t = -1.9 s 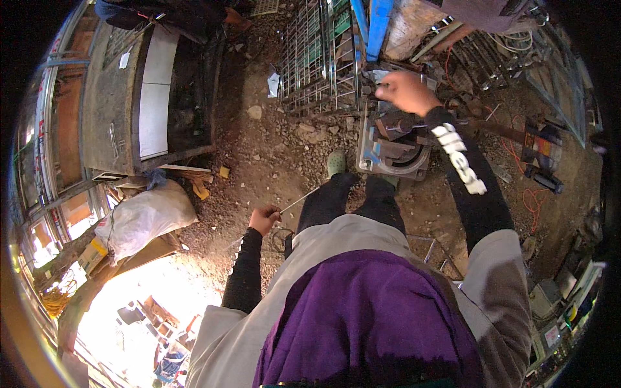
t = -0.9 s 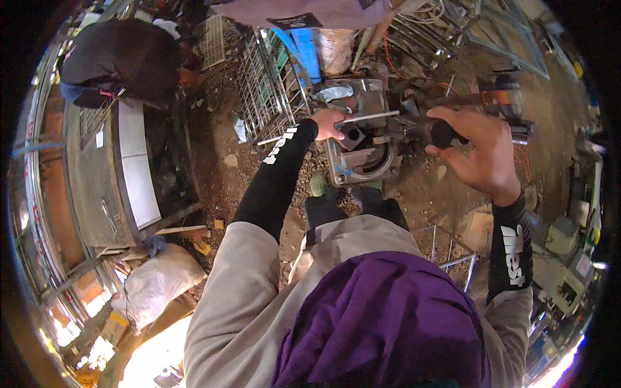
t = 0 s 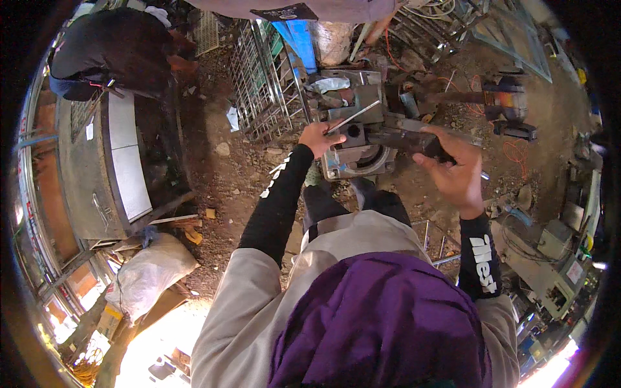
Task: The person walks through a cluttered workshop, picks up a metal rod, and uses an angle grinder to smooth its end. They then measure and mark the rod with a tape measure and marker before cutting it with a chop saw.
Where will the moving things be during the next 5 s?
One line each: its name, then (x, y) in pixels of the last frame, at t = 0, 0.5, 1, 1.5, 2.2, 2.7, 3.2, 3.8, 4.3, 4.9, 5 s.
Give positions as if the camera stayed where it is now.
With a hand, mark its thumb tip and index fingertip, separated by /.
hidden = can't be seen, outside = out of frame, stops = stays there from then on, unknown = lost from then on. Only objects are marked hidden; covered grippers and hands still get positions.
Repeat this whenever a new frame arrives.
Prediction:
thin metal rod: (323, 135) (320, 139) (327, 139) (325, 137) (319, 128) (321, 127) (327, 123) (333, 104) (334, 116) (251, 151) (251, 162)
round-headed steel pin with cross handle: (432, 145) (391, 136) (375, 130) (373, 101) (381, 104) (377, 88) (380, 93) (395, 79) (395, 92) (366, 127) (367, 127)
left hand: (348, 139)/(337, 125) (343, 141)/(337, 130) (348, 142)/(343, 126) (344, 132)/(337, 123) (348, 143)/(341, 112) (352, 141)/(340, 116) (351, 143)/(339, 118) (366, 122)/(353, 100) (368, 135)/(353, 108) (272, 144)/(269, 132) (266, 149)/(267, 146)
right hand: (418, 158)/(425, 130) (383, 150)/(386, 123) (369, 143)/(369, 118) (364, 116)/(371, 94) (372, 118)/(382, 97) (371, 106)/(384, 89) (371, 109)/(381, 87) (386, 93)/(402, 83) (376, 107)/(389, 99) (362, 138)/(361, 122) (364, 138)/(364, 124)

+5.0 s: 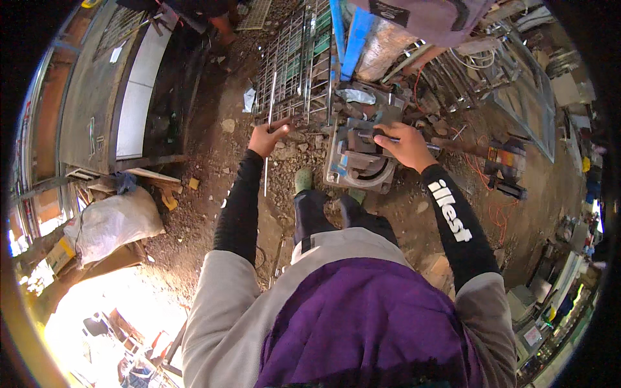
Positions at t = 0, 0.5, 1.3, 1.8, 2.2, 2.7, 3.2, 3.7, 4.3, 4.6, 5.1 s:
thin metal rod: (268, 134) (278, 146) (282, 159) (318, 143) (313, 146) (306, 141) (308, 142) (316, 146) (318, 146) (311, 146) (314, 149)
round-headed steel pin with cross handle: (380, 135) (375, 137) (357, 154) (356, 148) (340, 148) (334, 143) (335, 144) (372, 146) (384, 141) stops
left hand: (288, 125)/(285, 126) (278, 139)/(283, 148) (276, 163)/(286, 157) (317, 145)/(323, 145) (311, 144)/(314, 143) (302, 140)/(306, 141) (307, 140)/(303, 143) (312, 145)/(307, 146) (311, 147)/(308, 149) (304, 147)/(305, 148) (309, 152)/(310, 152)
right hand: (378, 141)/(379, 130) (383, 138)/(395, 114) (342, 171)/(340, 174) (337, 171)/(335, 187) (327, 183)/(329, 188) (324, 182)/(328, 182) (323, 182)/(326, 185) (395, 179)/(397, 179) (421, 147)/(416, 148) (421, 142)/(419, 144) (416, 144)/(418, 148)

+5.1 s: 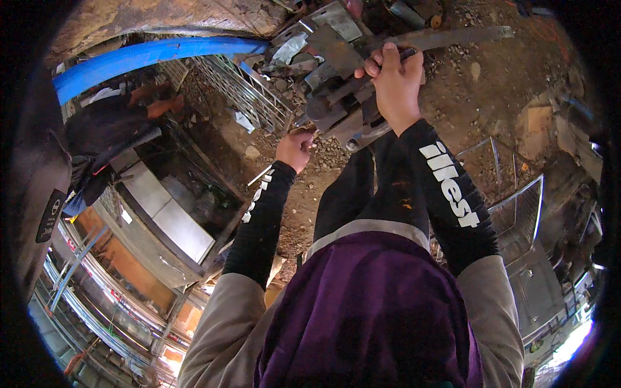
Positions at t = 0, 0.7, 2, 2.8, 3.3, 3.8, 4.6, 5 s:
thin metal rod: (304, 143) (310, 131) stops
round-headed steel pin with cross handle: (342, 90) (352, 80) stops
long flat steel bender lever: (453, 37) (456, 37) (439, 34) (439, 34) (441, 36) (439, 35) (438, 36) (431, 40)
left hand: (307, 142)/(309, 141) (262, 107)/(247, 92) (294, 11)/(275, 32) (287, 8)/(288, 22) (293, 22)/(290, 22) (297, 20)/(284, 33) (312, 53)/(292, 51) (313, 59)/(291, 60)
right hand: (384, 45)/(393, 47) (434, 40)/(430, 35) (446, 47)/(441, 17) (449, 51)/(445, 18) (443, 41)/(448, 20) (449, 48)/(448, 19) (449, 43)/(448, 21) (454, 40)/(444, 26)

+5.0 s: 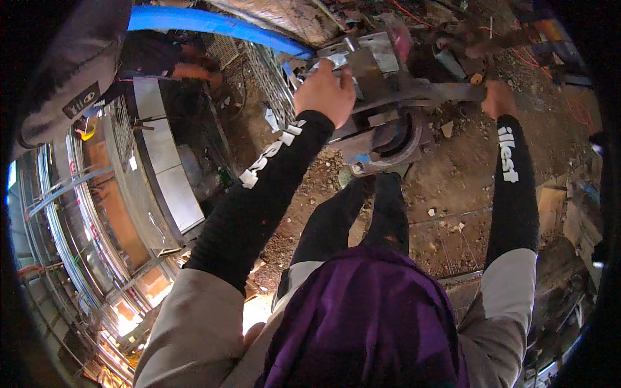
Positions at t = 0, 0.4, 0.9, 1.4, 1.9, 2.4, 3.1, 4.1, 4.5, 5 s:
long flat steel bender lever: (466, 93) (471, 93) (471, 95) (477, 109) (472, 136) (453, 188) (422, 209) (421, 211) (416, 200) (406, 212)
left hand: (347, 76)/(328, 72) (345, 74)/(326, 67) (343, 72)/(329, 64) (341, 71)/(329, 65) (344, 68)/(334, 58) (348, 64)/(344, 53) (356, 62)/(358, 52) (355, 81)/(352, 73) (351, 68)/(349, 58) (355, 58)/(354, 45)
right hand: (488, 99)/(483, 83) (487, 102)/(489, 82) (489, 106)/(492, 86) (489, 117)/(496, 104) (491, 145)/(499, 136) (455, 203)/(469, 198) (421, 225)/(435, 226) (411, 240)/(414, 244) (406, 230)/(417, 234) (399, 229)/(407, 235)

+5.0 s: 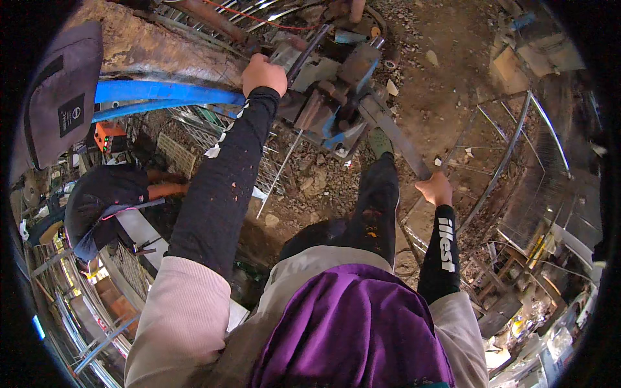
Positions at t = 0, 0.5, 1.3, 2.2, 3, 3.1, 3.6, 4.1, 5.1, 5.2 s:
thin metal rod: (290, 153) (290, 153) (290, 153) (290, 153) (290, 153) (290, 153) (290, 153) (301, 161) (301, 166) (300, 166)
round-headed steel pin with cross handle: (303, 57) (303, 57) (303, 57) (296, 78) (299, 76) (288, 72) (302, 98) (301, 116) (276, 118) (276, 118)
long flat steel bender lever: (408, 153) (410, 150) (408, 67) (371, 19) stops
left hand: (273, 66)/(267, 60) (274, 80)/(269, 79) (270, 72)/(267, 82) (304, 97)/(282, 117) (306, 90)/(286, 115) (307, 92)/(287, 116) (309, 113)/(283, 95) (301, 159)/(297, 168) (301, 168)/(297, 168) (301, 168)/(298, 169)
right hand: (419, 183)/(431, 184) (427, 188)/(435, 189) (439, 69)/(433, 60) (355, 29)/(348, 35) (338, 15)/(331, 22) (321, 17)/(319, 29) (330, 102)/(354, 100) (326, 145)/(336, 149) (264, 61)/(285, 53) (266, 63)/(286, 55)

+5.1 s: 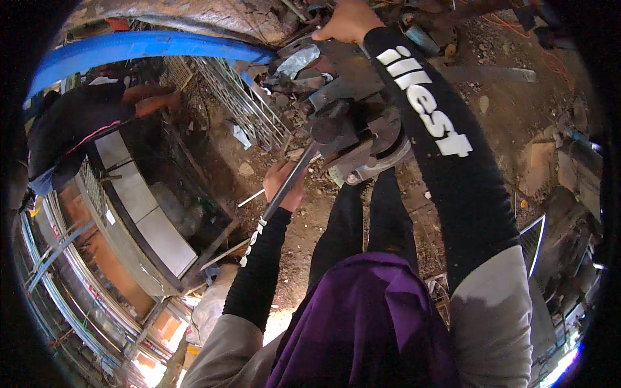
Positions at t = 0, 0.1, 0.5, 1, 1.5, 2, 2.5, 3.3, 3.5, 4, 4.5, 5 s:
left hand: (302, 169)/(297, 168) (302, 172)/(298, 171) (304, 169)/(295, 169) (303, 171)/(297, 172) (301, 168)/(294, 166) (295, 167)/(294, 158) (293, 165)/(292, 154) (290, 170)/(295, 166) (291, 168)/(296, 164) (290, 170)/(295, 168) (293, 169)/(295, 164) (293, 173)/(284, 167)
right hand: (319, 31)/(350, 36) (320, 34)/(350, 38) (317, 31)/(343, 39) (318, 37)/(338, 40) (361, 6)/(372, 8) (463, 76)/(467, 59) (460, 72)/(464, 56) (460, 74)/(466, 58) (460, 74)/(466, 58) (459, 73)/(465, 57) (383, 74)/(382, 68) (280, 228)/(284, 214)

